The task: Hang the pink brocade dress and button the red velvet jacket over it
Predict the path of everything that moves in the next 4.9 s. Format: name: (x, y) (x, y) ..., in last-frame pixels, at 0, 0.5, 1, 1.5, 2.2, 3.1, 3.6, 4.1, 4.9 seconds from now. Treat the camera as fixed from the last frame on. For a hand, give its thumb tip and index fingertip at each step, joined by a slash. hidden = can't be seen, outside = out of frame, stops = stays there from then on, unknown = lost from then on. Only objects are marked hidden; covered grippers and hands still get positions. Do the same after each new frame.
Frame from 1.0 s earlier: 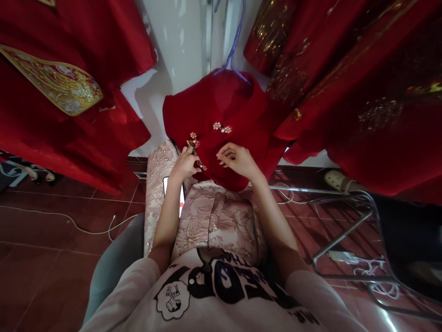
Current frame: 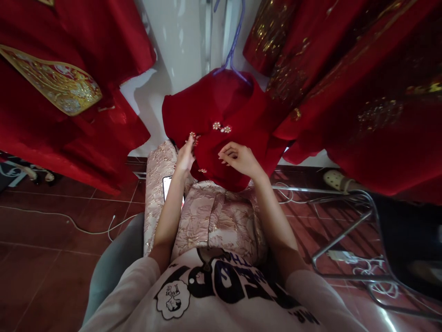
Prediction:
red velvet jacket: (220, 125) (219, 125) (224, 124) (226, 123) (222, 116) (227, 104) (227, 128) (222, 142) (222, 142)
pink brocade dress: (209, 214) (209, 214) (209, 214) (209, 214) (209, 214) (211, 200) (212, 204) (211, 200) (210, 206)
left hand: (195, 138)/(201, 138) (196, 139)/(199, 141) (223, 134)/(223, 127) (222, 131)/(226, 128) (199, 145)/(196, 145) (196, 109)/(195, 112) (175, 104)/(170, 116) (155, 114)/(159, 124) (206, 146)/(204, 149)
right hand: (217, 154)/(222, 155) (215, 156)/(220, 156) (221, 153)/(225, 154) (225, 147)/(229, 149) (209, 125)/(237, 120) (260, 117)/(287, 103) (278, 117)/(291, 123) (298, 112)/(294, 113) (295, 123)/(288, 124)

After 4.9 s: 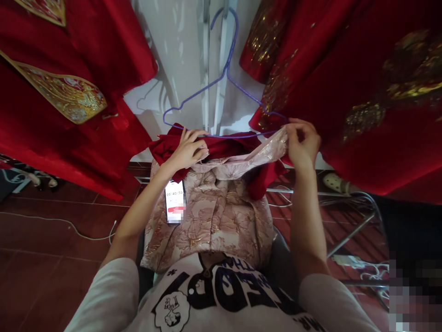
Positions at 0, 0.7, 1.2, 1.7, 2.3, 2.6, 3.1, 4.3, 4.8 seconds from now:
red velvet jacket: (221, 148) (221, 148) (221, 148) (221, 148) (221, 148) (221, 148) (221, 148) (204, 134) (201, 131)
left hand: (206, 150)/(204, 153) (204, 154)/(202, 157) (201, 156)/(198, 158) (205, 157)/(201, 160) (147, 118)/(151, 128) (149, 118)/(150, 129) (172, 86)/(174, 101) (202, 95)/(191, 100) (194, 112)/(184, 109)
right hand: (291, 127)/(284, 128) (299, 126)/(290, 126) (302, 131)/(295, 132) (278, 104)/(271, 108) (266, 104)/(258, 107) (265, 105)/(259, 108) (265, 105)/(256, 111) (263, 99)/(256, 112) (225, 136)/(225, 145)

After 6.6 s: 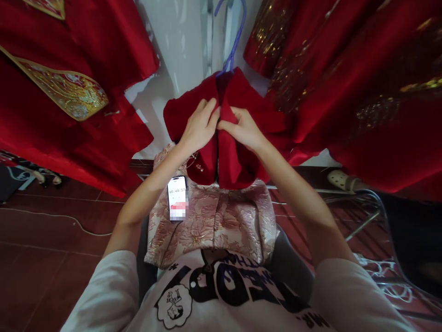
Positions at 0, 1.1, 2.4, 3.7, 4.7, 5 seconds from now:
red velvet jacket: (224, 131) (224, 125) stops
left hand: (224, 108)/(217, 114) (215, 141)/(212, 137) (222, 141)/(221, 143) (219, 139)/(220, 135) (193, 150)/(202, 147) (194, 149)/(199, 144)
right hand: (211, 123)/(216, 124) (218, 138)/(217, 130) (223, 139)/(224, 130) (221, 148)/(232, 128) (215, 168)/(221, 155) (199, 149)/(206, 141)

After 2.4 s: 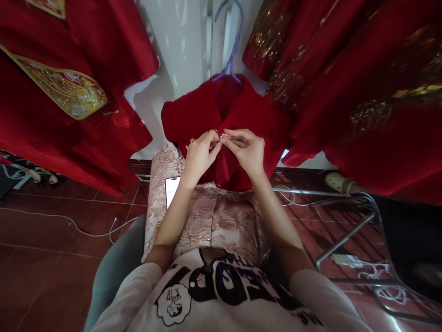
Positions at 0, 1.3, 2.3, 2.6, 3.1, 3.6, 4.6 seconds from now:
left hand: (221, 142)/(220, 144) (218, 140)/(219, 136) (192, 151)/(201, 148) (193, 150)/(198, 145) (196, 148)/(198, 145) (194, 155)/(194, 148) (193, 176)/(198, 169)
right hand: (221, 141)/(223, 131) (220, 149)/(230, 129) (213, 169)/(220, 156) (198, 149)/(205, 142) (201, 146)/(202, 142) (203, 148)/(203, 147) (212, 181)/(210, 177)

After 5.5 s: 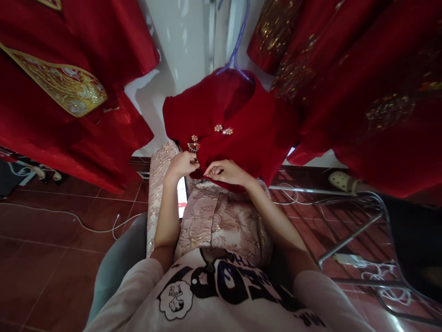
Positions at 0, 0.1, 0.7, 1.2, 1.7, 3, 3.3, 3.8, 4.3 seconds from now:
left hand: (196, 166)/(198, 167) (195, 166)/(199, 166) (197, 169)/(200, 166) (200, 168)/(204, 167) (199, 173)/(204, 162) (207, 167)/(205, 165) (201, 148)/(195, 151) (198, 145)/(196, 146) (207, 142)/(209, 146)
right hand: (210, 176)/(205, 177) (209, 176)/(203, 174) (207, 168)/(201, 157) (205, 167)/(201, 158) (210, 164)/(206, 158) (222, 155)/(218, 148) (223, 155)/(218, 150) stops

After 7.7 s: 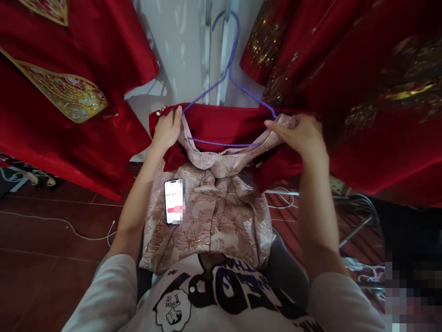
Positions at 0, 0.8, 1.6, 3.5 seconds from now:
red velvet jacket: (224, 126) (220, 148) stops
left hand: (182, 108)/(181, 120) (160, 122)/(160, 134) (209, 146)/(207, 151) (175, 101)/(175, 111)
right hand: (265, 125)/(280, 129) (294, 131)/(290, 132) (301, 140)/(299, 138) (270, 108)/(267, 116)

